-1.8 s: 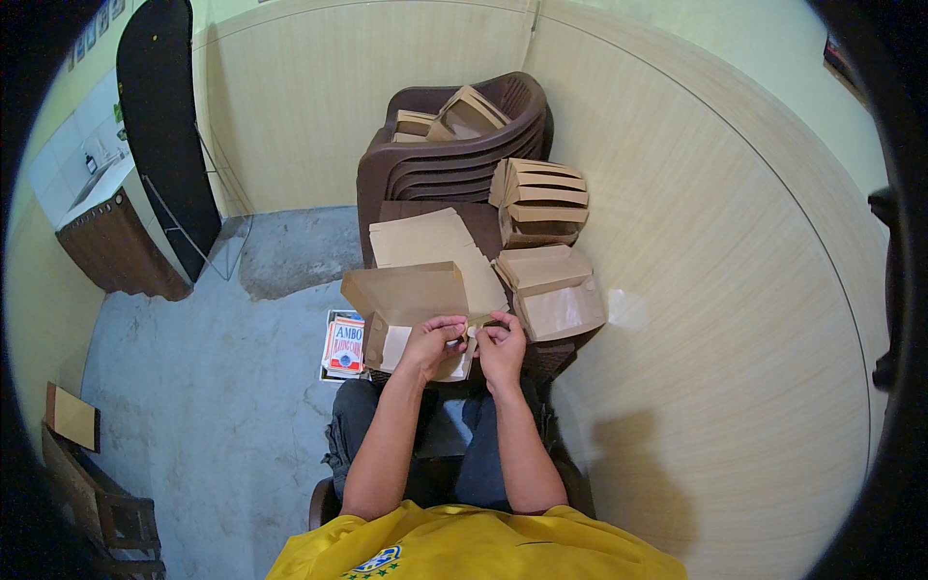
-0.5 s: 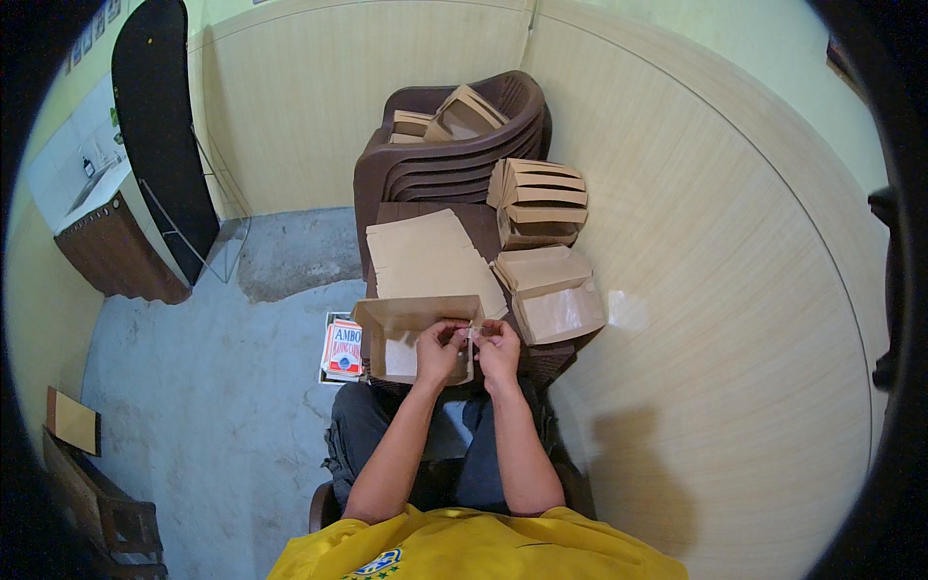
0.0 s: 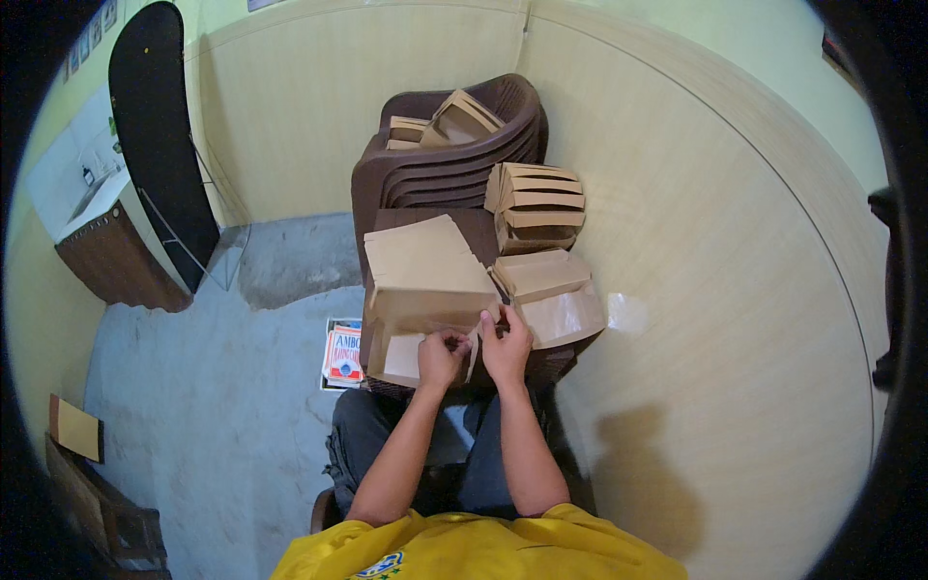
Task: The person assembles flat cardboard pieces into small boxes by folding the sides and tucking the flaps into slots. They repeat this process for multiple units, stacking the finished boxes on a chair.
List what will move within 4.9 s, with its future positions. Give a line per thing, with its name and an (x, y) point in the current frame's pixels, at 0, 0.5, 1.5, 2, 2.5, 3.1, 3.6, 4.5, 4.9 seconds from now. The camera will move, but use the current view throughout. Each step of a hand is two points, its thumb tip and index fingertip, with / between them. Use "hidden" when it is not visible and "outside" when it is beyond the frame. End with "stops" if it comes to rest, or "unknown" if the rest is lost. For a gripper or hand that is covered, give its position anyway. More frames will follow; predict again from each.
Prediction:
brown cardboard clamshell box: (425, 331) (415, 342) (400, 334) (399, 339) (409, 361) (414, 367) (426, 370) (421, 376) (419, 380)
left hand: (465, 344)/(461, 338) (447, 330)/(448, 328) (453, 323)/(455, 317) (449, 326)/(449, 321) (451, 333)/(452, 327) (451, 338)/(449, 333) (451, 339)/(454, 337) stops
right hand: (481, 317)/(492, 308) (473, 326)/(480, 311) (463, 325)/(467, 323) (462, 329)/(464, 328) (463, 334)/(467, 330) (464, 336)/(461, 332) (468, 337)/(470, 334) (461, 347)/(467, 341) (457, 353)/(466, 329)

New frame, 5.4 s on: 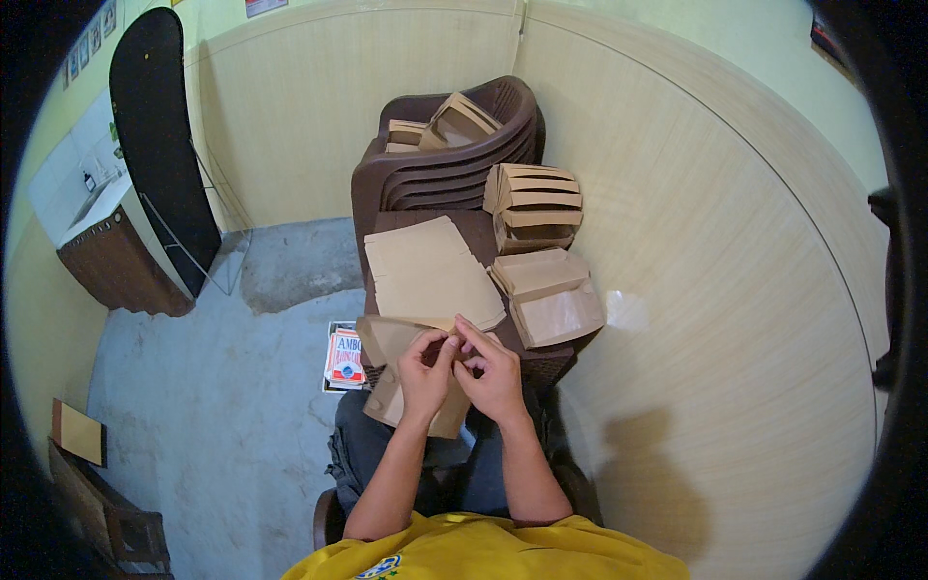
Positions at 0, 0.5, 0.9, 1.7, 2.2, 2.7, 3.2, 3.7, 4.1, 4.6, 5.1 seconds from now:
brown cardboard clamshell box: (415, 371) (468, 329) (436, 344) (414, 326) (415, 334) (414, 315) (427, 302) (430, 306) (420, 305) (405, 314) (405, 314)
left hand: (454, 341)/(452, 338) (466, 398)/(479, 393) (460, 342)/(463, 334) (481, 361)/(498, 340) (470, 353)/(474, 337) (438, 356)/(431, 346) (444, 359)/(439, 349) (443, 369)/(439, 358) (446, 364)/(443, 360) (446, 361)/(447, 360) (446, 355)/(450, 352)
right hand: (456, 357)/(459, 320) (509, 325)/(520, 300) (500, 334)/(505, 319) (506, 337)/(503, 328) (492, 348)/(486, 345) (470, 357)/(474, 343) (462, 357)/(473, 342) (460, 368)/(469, 354) (461, 359)/(472, 346) stops

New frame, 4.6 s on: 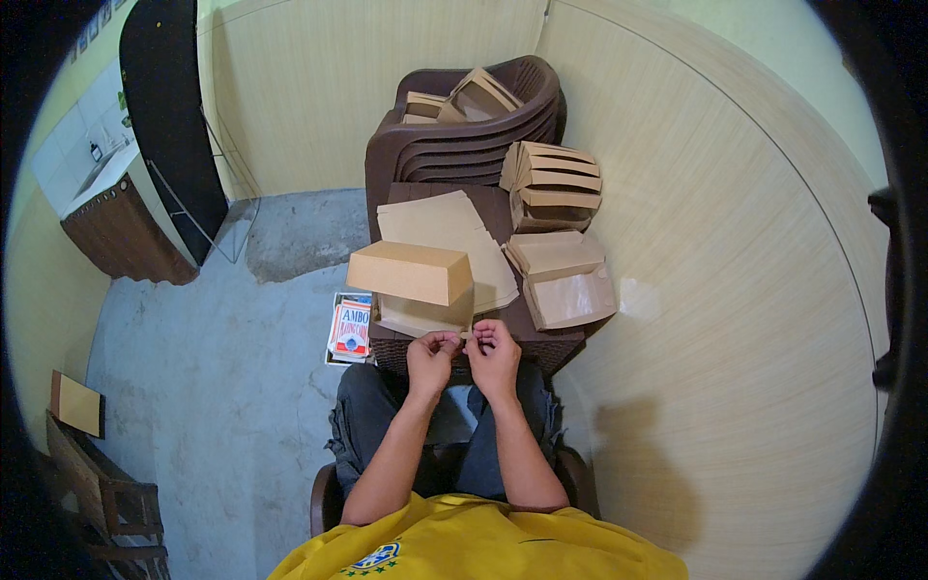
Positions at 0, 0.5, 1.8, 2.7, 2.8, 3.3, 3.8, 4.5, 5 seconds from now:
brown cardboard clamshell box: (416, 287) (417, 287) (400, 306) (425, 366) (437, 348) (452, 357) (480, 316) (540, 280) (566, 272)
left hand: (455, 338)/(456, 336) (455, 331)/(460, 328) (459, 330)/(459, 325) (460, 347)/(459, 357) (456, 356)/(453, 366) (399, 323)/(414, 317) (478, 346)/(446, 315) (442, 303)/(394, 253) (509, 325)/(489, 298)
right hand: (471, 337)/(476, 327) (475, 330)/(478, 324) (471, 326)/(476, 316) (502, 336)/(502, 318) (502, 334)/(514, 303) (475, 353)/(514, 293) (472, 329)/(540, 296) (563, 328)/(586, 302) (560, 329)/(558, 321)

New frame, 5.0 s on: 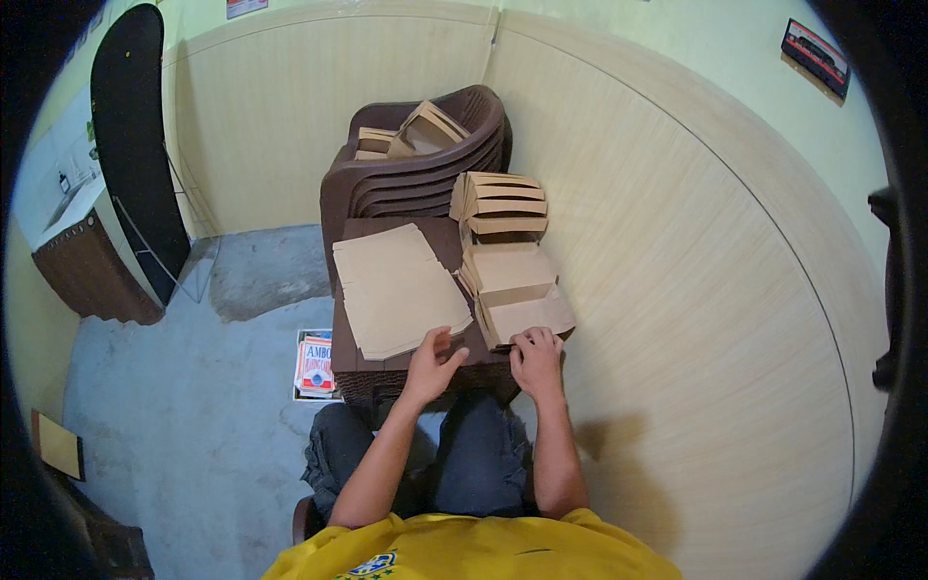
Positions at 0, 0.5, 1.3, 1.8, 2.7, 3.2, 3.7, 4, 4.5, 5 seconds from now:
brown cardboard clamshell box: (518, 294) (512, 297) (524, 292) (529, 291) (549, 309) (563, 328) (541, 305) (534, 305) (553, 305) (533, 287)
stack of nested cardboard boxes: (512, 300) (512, 300) (512, 300) (487, 290) (505, 289) (522, 300) (508, 291) (506, 293) (519, 309) (515, 293)
brown cardboard clamshell box: hidden hidden hidden hidden (503, 294) (510, 297) (492, 285) (484, 284) (466, 300) (400, 323)
left hand: (466, 350)/(445, 326) (483, 325)/(464, 299) (471, 322)/(456, 300) (389, 327)/(376, 310) (472, 300)/(468, 285) (488, 311)/(483, 289) (474, 307)/(466, 294) (461, 311)/(456, 295) (416, 318)/(415, 310) (328, 324)/(326, 309)
right hand: (516, 350)/(514, 342) (505, 364)/(511, 337) (499, 333)/(526, 305) (513, 339)/(533, 306) (516, 370)/(543, 329) (521, 381)/(531, 356) (524, 367)/(542, 325) (486, 353)/(547, 312) (522, 340)/(542, 326) (506, 309)/(533, 284)

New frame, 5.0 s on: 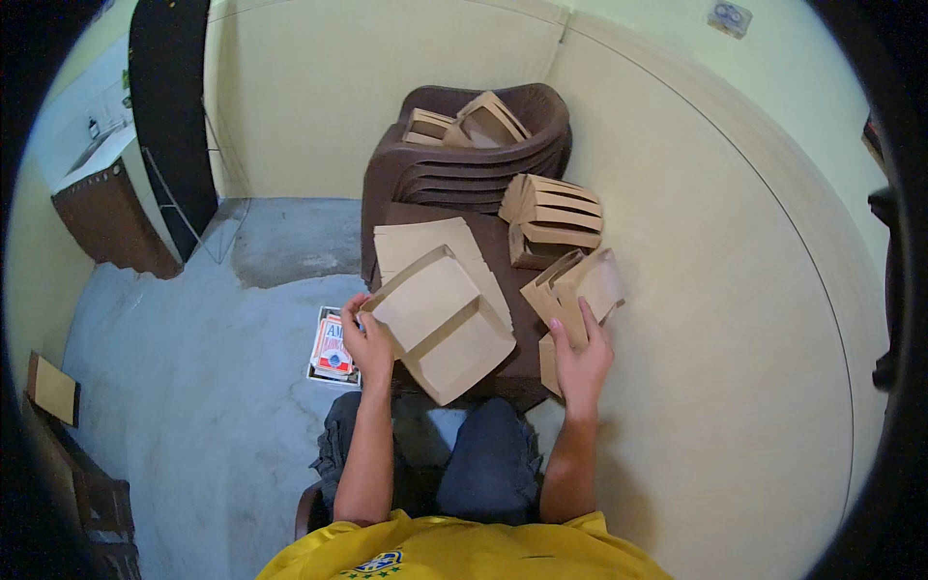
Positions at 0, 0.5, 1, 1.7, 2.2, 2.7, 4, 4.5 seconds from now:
brown cardboard clamshell box: (583, 307) (547, 303) (566, 318) (566, 318) (566, 318) hidden hidden hidden
stack of nested cardboard boxes: (568, 313) (542, 311) (560, 314) stops
brown cardboard clamshell box: (439, 322) (442, 338) (497, 346) (496, 329) (541, 306) (554, 273) (550, 310) (536, 314)
left hand: (362, 313)/(363, 297) (368, 300)/(360, 289) (446, 333)/(447, 319) (455, 346)/(459, 316) (516, 348)/(506, 297) (502, 254)/(469, 222) (493, 279)/(485, 267) (478, 304)/(470, 278)
right hand: (553, 326)/(582, 303) (556, 304)/(571, 293) (459, 328)/(460, 319) (472, 341)/(471, 337) (517, 317)/(510, 305) (593, 331)/(616, 308) (554, 366)/(549, 337) (582, 310)/(588, 296)

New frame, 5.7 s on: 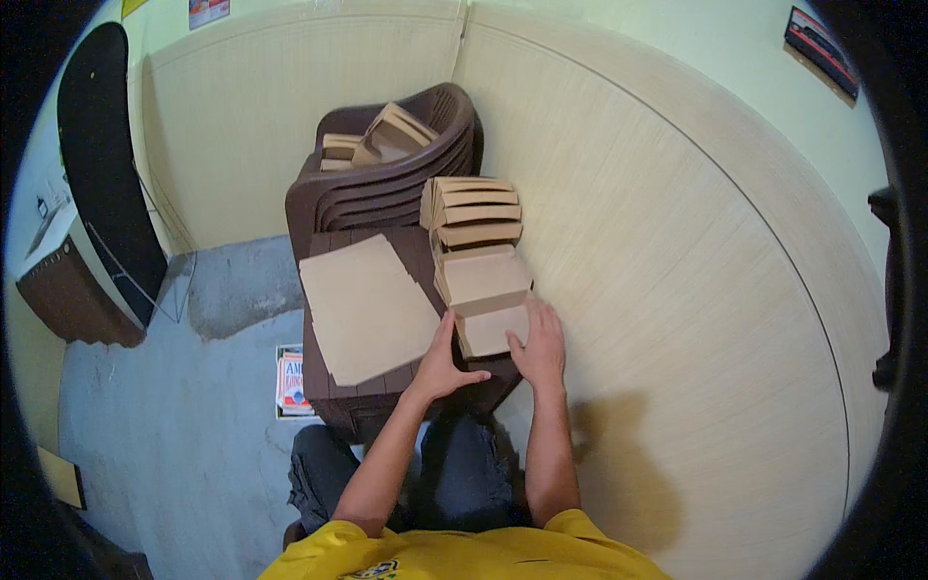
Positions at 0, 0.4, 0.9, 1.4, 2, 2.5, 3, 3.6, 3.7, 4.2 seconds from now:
left hand: (485, 367)/(446, 307) (478, 363)/(453, 316) (403, 366)/(381, 331) (371, 377)/(310, 340) (346, 389)/(324, 359) (341, 389)/(326, 364) (335, 381)/(328, 365) (355, 378)/(348, 362) (355, 374)/(348, 363) (347, 340)/(351, 325)
right hand: (514, 328)/(530, 304) (498, 350)/(514, 354) (474, 360)/(496, 344) (398, 332)/(422, 293) (415, 346)/(430, 331) (418, 379)/(416, 352) (419, 370)/(412, 355) (409, 375)/(404, 361) (411, 369)/(405, 359) (400, 328)/(404, 322)

